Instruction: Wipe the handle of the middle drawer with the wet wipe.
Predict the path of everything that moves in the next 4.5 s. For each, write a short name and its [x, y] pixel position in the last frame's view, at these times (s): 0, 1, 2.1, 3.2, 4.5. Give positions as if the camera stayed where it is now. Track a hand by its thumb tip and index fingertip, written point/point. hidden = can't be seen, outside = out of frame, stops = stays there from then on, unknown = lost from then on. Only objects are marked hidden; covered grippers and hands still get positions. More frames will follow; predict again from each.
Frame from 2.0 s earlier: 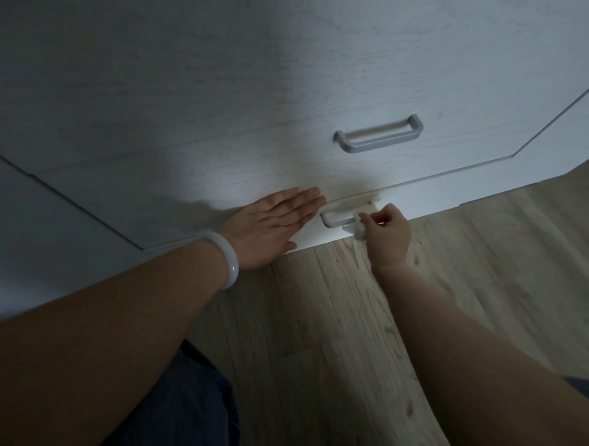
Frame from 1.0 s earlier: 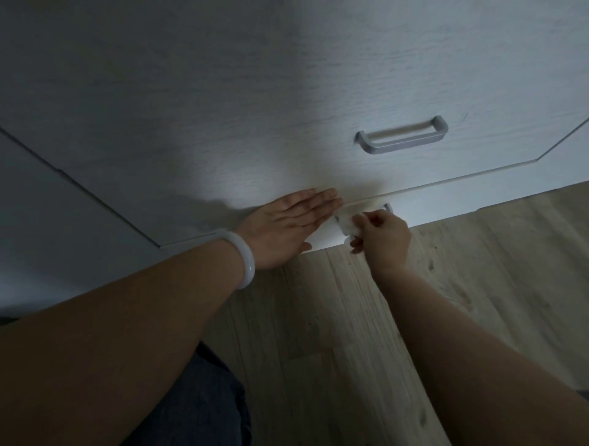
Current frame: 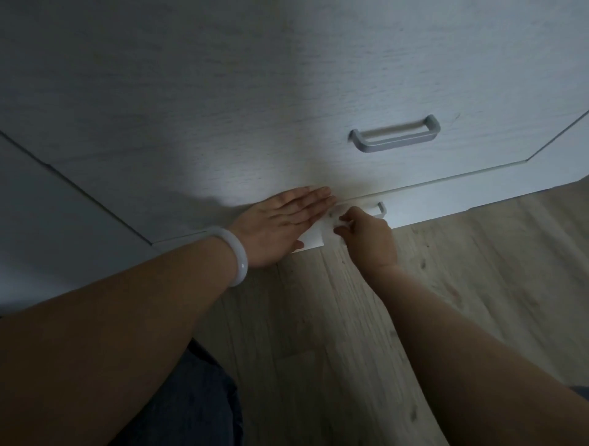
white wet wipe: [332, 227] [369, 217] [335, 224] [334, 227] [352, 235]
left hand: [306, 236]/[329, 197] [305, 235]/[328, 198] [306, 236]/[330, 197] [320, 245]/[331, 197] [316, 240]/[330, 198]
right hand: [339, 226]/[344, 222] [381, 209]/[376, 217] [338, 220]/[335, 217] [338, 218]/[341, 219] [358, 220]/[359, 221]

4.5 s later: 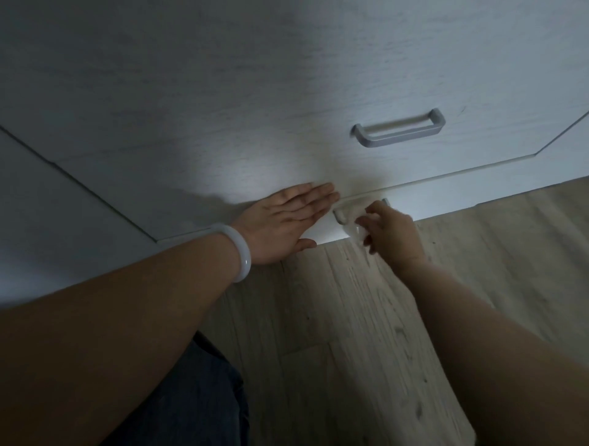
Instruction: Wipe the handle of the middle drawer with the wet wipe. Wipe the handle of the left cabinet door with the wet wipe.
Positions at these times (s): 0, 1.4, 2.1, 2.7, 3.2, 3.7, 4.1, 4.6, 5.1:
white wet wipe: [356, 232] [354, 218] [368, 237] hidden hidden hidden hidden hidden hidden
left hand: [320, 236]/[333, 194] [313, 233]/[331, 192] [340, 202]/[321, 123] unknown
right hand: [362, 217]/[363, 217] [352, 226]/[350, 223] [383, 222]/[379, 230] unknown

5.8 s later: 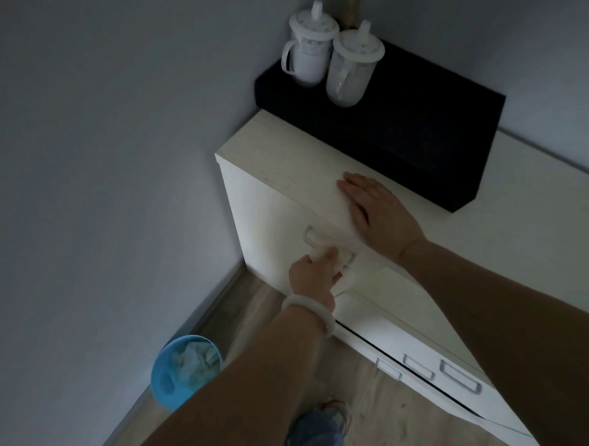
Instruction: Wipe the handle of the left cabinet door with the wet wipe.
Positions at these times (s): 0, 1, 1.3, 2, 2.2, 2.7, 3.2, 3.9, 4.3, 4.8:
white wet wipe: [327, 251] [315, 245] [322, 250] [317, 242] [312, 240] [313, 242] [322, 244] [323, 250] [345, 257] [330, 252]
left hand: [338, 251]/[336, 252] [332, 248]/[327, 245] [337, 253]/[329, 249] [333, 247]/[327, 243] [325, 241]/[320, 238] [325, 240]/[320, 240] [331, 242]/[327, 244] [329, 243]/[331, 245] [362, 256]/[353, 252] [341, 252]/[334, 252]

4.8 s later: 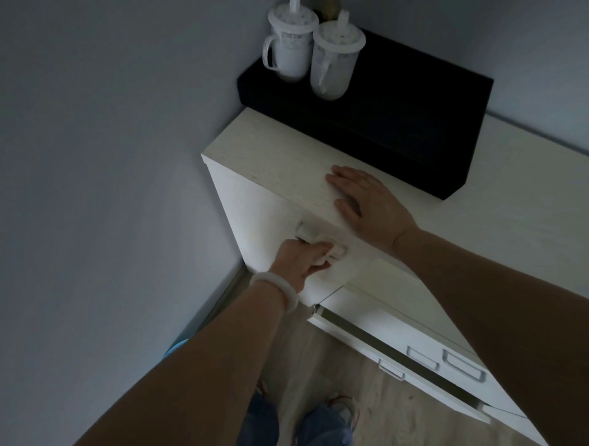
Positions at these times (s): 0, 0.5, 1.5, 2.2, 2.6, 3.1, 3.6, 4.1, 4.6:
white wet wipe: [322, 246] [296, 235] [326, 247] [298, 234] [319, 244] [330, 248] [292, 229] [331, 249] [307, 236]
left hand: [333, 246]/[326, 247] [306, 235]/[301, 233] [333, 250]/[329, 249] [305, 229]/[303, 232] [334, 245]/[327, 239] [349, 248]/[331, 244] [306, 228]/[297, 225] [342, 252]/[335, 249] [320, 242]/[313, 247]

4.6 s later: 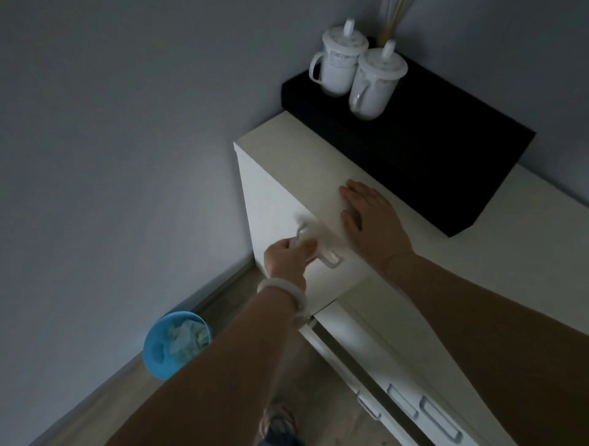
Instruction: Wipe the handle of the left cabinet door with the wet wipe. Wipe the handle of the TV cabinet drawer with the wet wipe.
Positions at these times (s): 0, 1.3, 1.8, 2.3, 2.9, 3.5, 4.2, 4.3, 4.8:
white wet wipe: [307, 238] [316, 247] [300, 237] [298, 234] [313, 252] [311, 240] [276, 297] [252, 317] outside
left hand: [318, 246]/[311, 250] [327, 255]/[323, 254] [309, 244]/[308, 241] [311, 239]/[307, 241] [316, 257]/[313, 257] [300, 246]/[303, 233] [274, 289]/[269, 281] [246, 304]/[243, 299] outside
right hand: [346, 211]/[345, 186] [347, 210]/[344, 187] [346, 211]/[345, 186] [347, 209]/[345, 185] [348, 210]/[344, 186] [347, 210]/[345, 186] [335, 232]/[338, 209] [311, 262]/[316, 240] outside

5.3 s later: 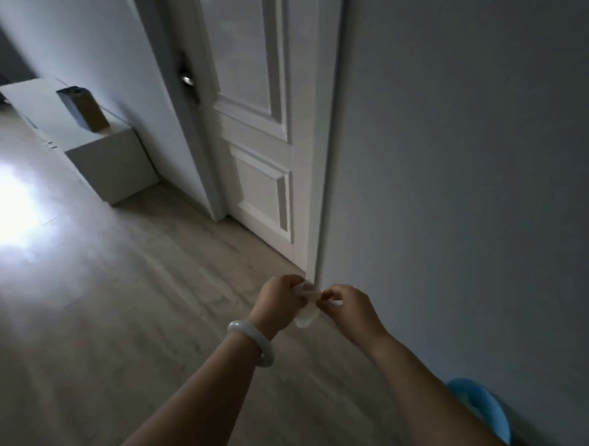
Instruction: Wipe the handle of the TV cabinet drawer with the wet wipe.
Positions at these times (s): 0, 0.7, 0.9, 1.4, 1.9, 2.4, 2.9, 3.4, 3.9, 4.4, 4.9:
white wet wipe: [307, 305] [130, 208] [100, 191] [39, 162] [2, 128] outside outside outside [35, 142] [48, 144] [50, 146]
left hand: [303, 301]/[309, 298] [121, 199]/[129, 199] [94, 190]/[99, 183] [30, 158]/[30, 155] outside outside outside outside [34, 142]/[34, 143] [45, 147]/[48, 143] [50, 144]/[53, 145]
right hand: [317, 303]/[319, 301] [146, 208]/[149, 207] [115, 192]/[112, 187] [41, 160]/[44, 159] [6, 125]/[9, 126] outside outside [4, 115]/[1, 116] [51, 131]/[58, 130] stops

